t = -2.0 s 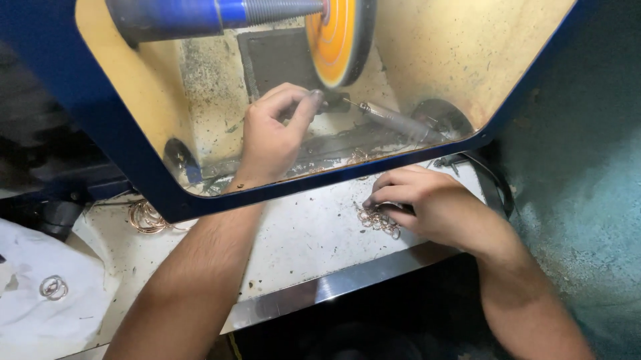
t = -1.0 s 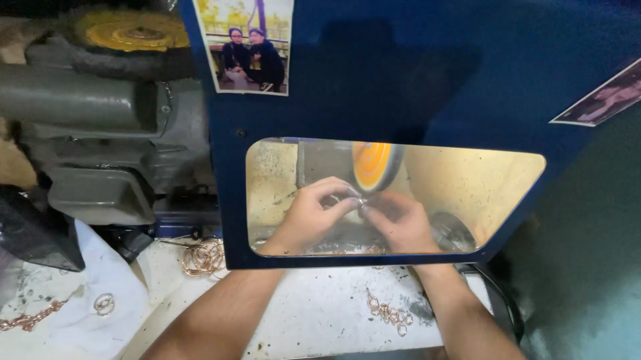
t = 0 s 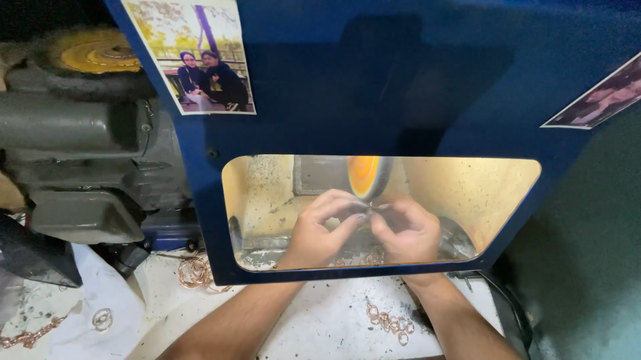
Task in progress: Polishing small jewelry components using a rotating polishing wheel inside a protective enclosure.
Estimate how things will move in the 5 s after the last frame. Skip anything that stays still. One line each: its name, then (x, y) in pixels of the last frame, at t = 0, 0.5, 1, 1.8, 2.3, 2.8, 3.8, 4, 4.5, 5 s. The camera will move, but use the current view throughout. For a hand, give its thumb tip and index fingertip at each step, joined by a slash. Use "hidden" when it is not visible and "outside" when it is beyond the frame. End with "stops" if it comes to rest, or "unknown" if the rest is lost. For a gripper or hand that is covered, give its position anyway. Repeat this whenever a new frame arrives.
left hand: (366, 216)/(368, 204) (366, 211)/(369, 204) (362, 216)/(363, 212) (362, 210)/(368, 205) (364, 211)/(369, 207) (358, 205)/(364, 200) (362, 207)/(367, 204) (363, 208)/(367, 203) (372, 225)/(374, 220) (367, 223)/(368, 221)
right hand: (368, 212)/(380, 207) (367, 210)/(377, 203) (362, 231)/(364, 220) (370, 206)/(375, 202) (369, 210)/(378, 201) (365, 208)/(374, 200) (367, 207)/(378, 203) (366, 207)/(376, 202) (367, 237)/(373, 222) (366, 231)/(369, 221)

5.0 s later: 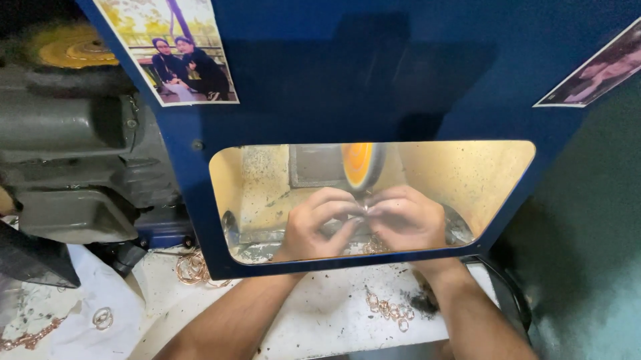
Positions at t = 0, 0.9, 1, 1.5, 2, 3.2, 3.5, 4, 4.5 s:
small rose-gold ring: hidden hidden hidden (411, 313) (363, 211) (359, 194) (367, 202) (363, 195) (357, 202)
left hand: (363, 213)/(364, 212) (336, 188)/(339, 193) (338, 189)/(339, 195) (335, 187)/(341, 192) (356, 212)/(358, 200) (354, 197)/(356, 190) (360, 205)/(363, 196) (355, 199)/(361, 192) (352, 203)/(356, 201)
right hand: (362, 221)/(365, 212) (437, 276)/(433, 268) (438, 302)/(435, 288) (417, 318)/(414, 309) (356, 219)/(369, 200) (357, 197)/(366, 196) (366, 204)/(376, 198) (363, 201)/(370, 192) (353, 216)/(358, 209)

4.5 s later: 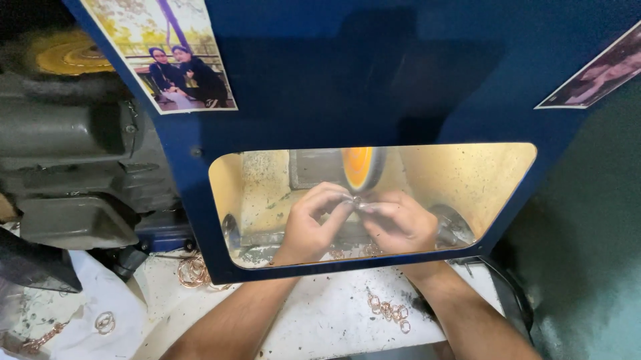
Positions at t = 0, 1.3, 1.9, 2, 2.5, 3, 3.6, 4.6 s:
small rose-gold ring: (356, 202) (366, 197) (361, 194) (366, 199) (369, 200) (364, 203) hidden hidden
left hand: (351, 203)/(355, 201) (358, 203)/(364, 198) (355, 198)/(359, 192) (359, 202)/(364, 195) (363, 205)/(365, 198) (357, 208)/(358, 206) (344, 191)/(348, 206) (348, 193)/(351, 208)
right hand: (352, 216)/(357, 209) (364, 199)/(372, 192) (361, 198)/(370, 189) (365, 200)/(372, 195) (366, 200)/(373, 195) (368, 207)/(376, 201) (401, 254)/(404, 250) (383, 306)/(378, 300)

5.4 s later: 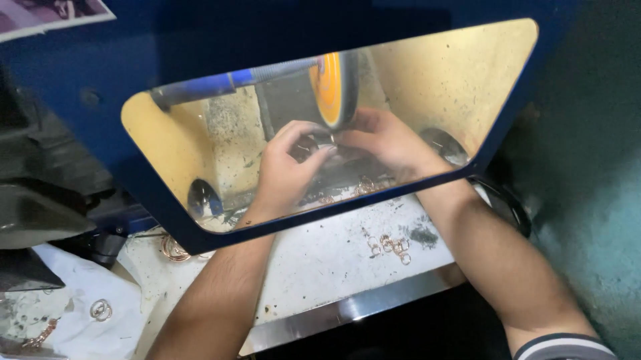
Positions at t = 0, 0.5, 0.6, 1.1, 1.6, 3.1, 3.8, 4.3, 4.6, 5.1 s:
small rose-gold ring: (334, 139) (334, 147) (335, 147) (344, 135) (341, 133) (339, 143) (342, 132) stops
left hand: (334, 149)/(328, 132) (331, 149)/(328, 143) (331, 148)/(328, 141) (338, 145)/(341, 136) (335, 140)/(339, 131) (334, 143)/(339, 146) (335, 138)/(339, 130) stops
right hand: (327, 139)/(325, 127) (339, 149)/(335, 142) (332, 156)/(339, 135) (343, 146)/(352, 131) (341, 136)/(355, 131) (338, 150)/(348, 142) (342, 137)/(350, 126) (343, 138)/(351, 128) stops

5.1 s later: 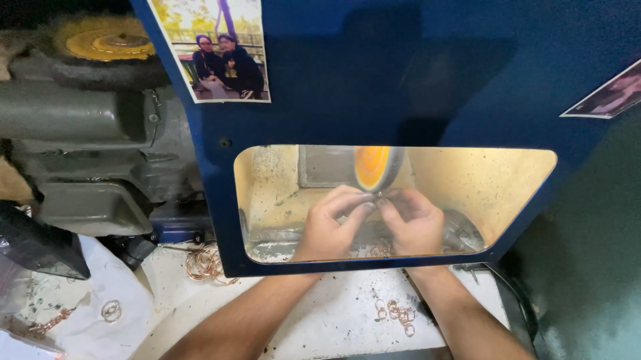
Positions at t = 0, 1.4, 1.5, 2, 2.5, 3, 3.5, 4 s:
small rose-gold ring: hidden hidden hidden (412, 309) (427, 272) (362, 194) (364, 201) (372, 193)
left hand: (372, 204)/(378, 196) (354, 185)/(350, 213) (353, 185)/(351, 211) (358, 192)/(347, 217) (362, 197)/(359, 212) (358, 199)/(361, 189) (361, 200)/(364, 190) (368, 199)/(371, 191)
right hand: (375, 200)/(385, 195) (415, 259)/(420, 256) (420, 256)/(422, 256) (418, 322)/(412, 305) (433, 281)/(437, 274) (358, 194)/(365, 183) (362, 213)/(366, 197) (370, 201)/(381, 196)

